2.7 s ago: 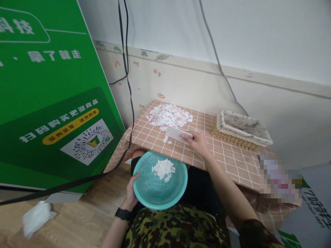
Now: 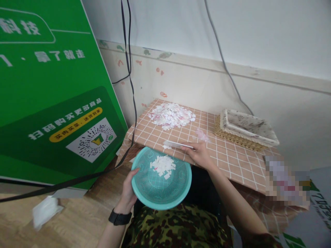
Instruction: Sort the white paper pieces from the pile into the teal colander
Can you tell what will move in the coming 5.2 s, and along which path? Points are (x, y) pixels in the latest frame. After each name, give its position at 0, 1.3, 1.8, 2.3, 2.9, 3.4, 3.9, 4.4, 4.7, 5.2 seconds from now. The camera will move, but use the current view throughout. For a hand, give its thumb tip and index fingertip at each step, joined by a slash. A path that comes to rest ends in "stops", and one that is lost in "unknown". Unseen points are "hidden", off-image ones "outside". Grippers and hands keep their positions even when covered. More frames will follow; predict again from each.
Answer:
teal plastic colander: (161, 178) (166, 185) (169, 186) (170, 185) (169, 185) (169, 185) (169, 185) (168, 185) (168, 186) (165, 183)
white plastic scraper card: (177, 145) (159, 137) (174, 139) (194, 135) (179, 131) (196, 136) (219, 136) (210, 127) (204, 125) (194, 118)
left hand: (140, 170)/(144, 167) (146, 177)/(148, 176) (149, 177)/(152, 177) (150, 177)/(154, 176) (150, 177)/(154, 176) (149, 177)/(153, 176) (149, 177)/(152, 175) (149, 177)/(152, 175) (149, 177)/(151, 175) (145, 173)/(148, 172)
right hand: (184, 147)/(180, 145) (163, 146)/(158, 138) (177, 151)/(172, 140) (198, 139)/(196, 137) (183, 134)/(180, 138) (201, 138)/(199, 138) (222, 138)/(220, 137) (214, 131)/(211, 128) (210, 126)/(207, 125) (198, 117)/(196, 117)

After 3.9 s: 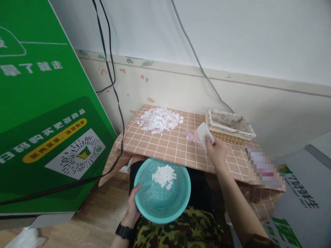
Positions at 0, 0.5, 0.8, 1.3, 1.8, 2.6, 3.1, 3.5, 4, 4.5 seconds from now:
teal plastic colander: (162, 190) (162, 191) (162, 191) (159, 189) (153, 190) (152, 186) (156, 183) (154, 182) stops
white plastic scraper card: (204, 135) (195, 128) (190, 126) (180, 120) (170, 123) (175, 122) (175, 126) (180, 124) stops
left hand: (141, 185)/(145, 183) (142, 185)/(145, 182) (141, 186)/(144, 183) (137, 181)/(140, 180) (131, 185)/(135, 184) (131, 184)/(134, 183) (134, 179)/(137, 178) (133, 180)/(135, 179) stops
right hand: (207, 137)/(206, 136) (199, 131)/(197, 129) (196, 127)/(193, 126) (184, 119)/(183, 120) (176, 122)/(174, 121) (180, 121)/(179, 123) (180, 122)/(179, 124) (184, 121)/(183, 123) stops

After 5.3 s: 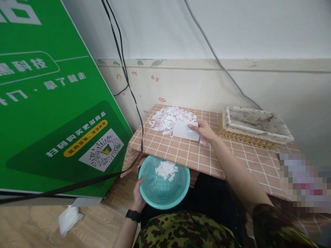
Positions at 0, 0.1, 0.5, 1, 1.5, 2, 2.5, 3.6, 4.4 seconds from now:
white plastic scraper card: (186, 131) (186, 132) (186, 131) (188, 133) (183, 134) (180, 134) (155, 147) (171, 151) (189, 134)
right hand: (190, 126)/(191, 128) (189, 127)/(190, 128) (189, 127)/(190, 128) (191, 129)/(192, 130) (187, 132)/(186, 133) (185, 132)/(184, 133) (163, 156)/(157, 150) (181, 161)/(174, 153) (193, 137)/(191, 136)

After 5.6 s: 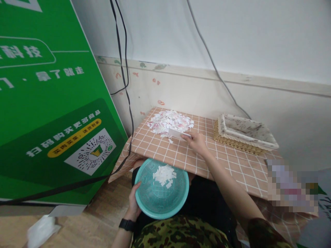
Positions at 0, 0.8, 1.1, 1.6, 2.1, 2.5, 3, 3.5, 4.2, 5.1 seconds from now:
white plastic scraper card: (179, 135) (182, 137) (181, 138) (179, 138) (178, 139) (180, 139) (178, 143) (177, 140) (176, 139) (171, 137)
right hand: (184, 135)/(182, 134) (186, 134)/(188, 139) (187, 135)/(188, 138) (184, 136)/(184, 140) (182, 137)/(182, 140) (185, 137)/(185, 140) (182, 139)/(181, 141) (182, 138)/(182, 140) (182, 137)/(184, 141) (176, 136)/(176, 138)

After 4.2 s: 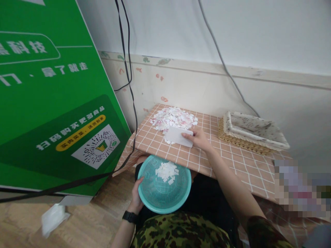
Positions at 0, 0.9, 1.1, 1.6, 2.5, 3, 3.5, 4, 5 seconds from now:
white plastic scraper card: (179, 136) (174, 134) (173, 133) (173, 132) (175, 130) (176, 132) (177, 136) (171, 135) (172, 137)
right hand: (185, 135)/(187, 139) (179, 133)/(179, 135) (179, 133)/(178, 134) (179, 132)/(176, 132) (181, 128)/(183, 131) (182, 131)/(181, 133) (182, 134)/(181, 135) (177, 134)/(176, 136) (179, 136)/(178, 137)

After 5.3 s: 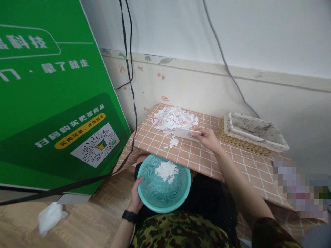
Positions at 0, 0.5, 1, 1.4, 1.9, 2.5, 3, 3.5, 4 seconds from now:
white plastic scraper card: (186, 134) (188, 134) (185, 133) (186, 139) (186, 143) (178, 137) (188, 137) (190, 143) (194, 141)
right hand: (192, 134)/(191, 136) (193, 134)/(193, 136) (190, 134)/(189, 136) (193, 139)/(191, 140) (193, 144)/(191, 147) (185, 139)/(183, 139) (194, 139)/(191, 139) (198, 144)/(195, 144) (200, 143)/(198, 143)

